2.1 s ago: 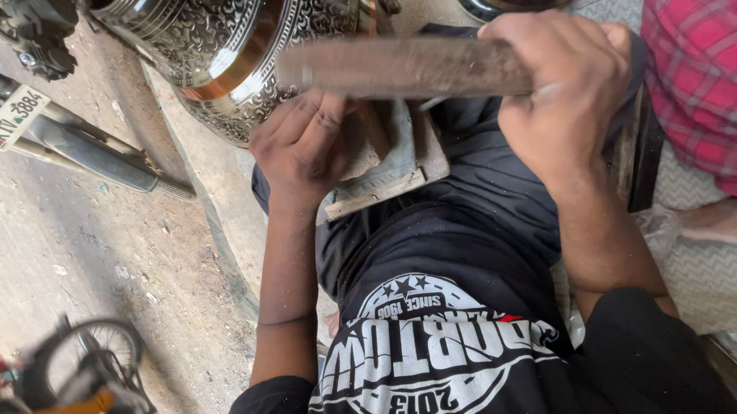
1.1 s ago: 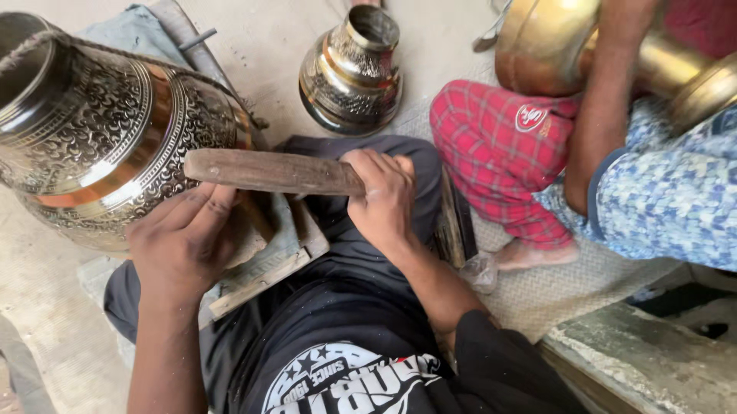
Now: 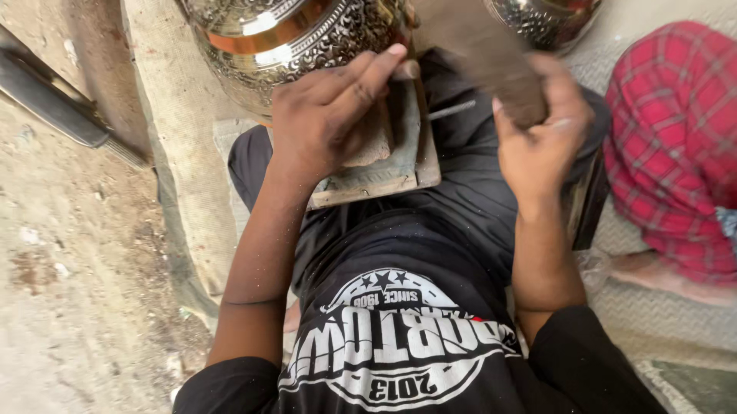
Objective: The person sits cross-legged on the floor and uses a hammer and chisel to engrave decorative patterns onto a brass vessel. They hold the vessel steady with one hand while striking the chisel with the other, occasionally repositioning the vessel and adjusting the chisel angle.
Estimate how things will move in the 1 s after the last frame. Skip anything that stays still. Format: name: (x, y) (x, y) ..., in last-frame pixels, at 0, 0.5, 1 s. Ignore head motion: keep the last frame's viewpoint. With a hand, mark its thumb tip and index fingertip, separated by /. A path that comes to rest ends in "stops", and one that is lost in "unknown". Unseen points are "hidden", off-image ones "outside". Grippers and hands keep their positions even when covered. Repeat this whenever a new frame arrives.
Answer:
wooden mallet stick: (489, 55) (550, 93) (493, 97)
small metal chisel: (405, 70) (380, 71) (379, 71)
left hand: (369, 91)/(393, 51) (363, 80)/(377, 56) (357, 83)/(372, 60)
right hand: (493, 94)/(511, 67) (503, 105)/(531, 83) (507, 118)/(509, 96)

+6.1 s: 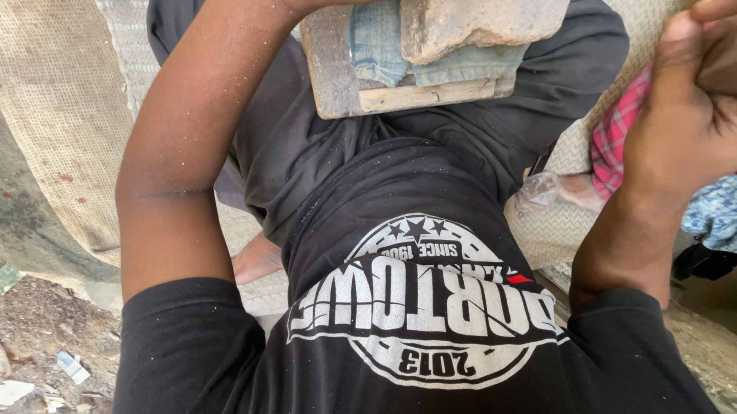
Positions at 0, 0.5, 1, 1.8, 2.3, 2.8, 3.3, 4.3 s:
wooden mallet stick: (720, 58) (710, 17) outside outside outside outside outside outside
right hand: (676, 57)/(670, 59) (708, 63)/(704, 49) (718, 28)/outside (708, 46)/outside (727, 29)/outside outside outside outside

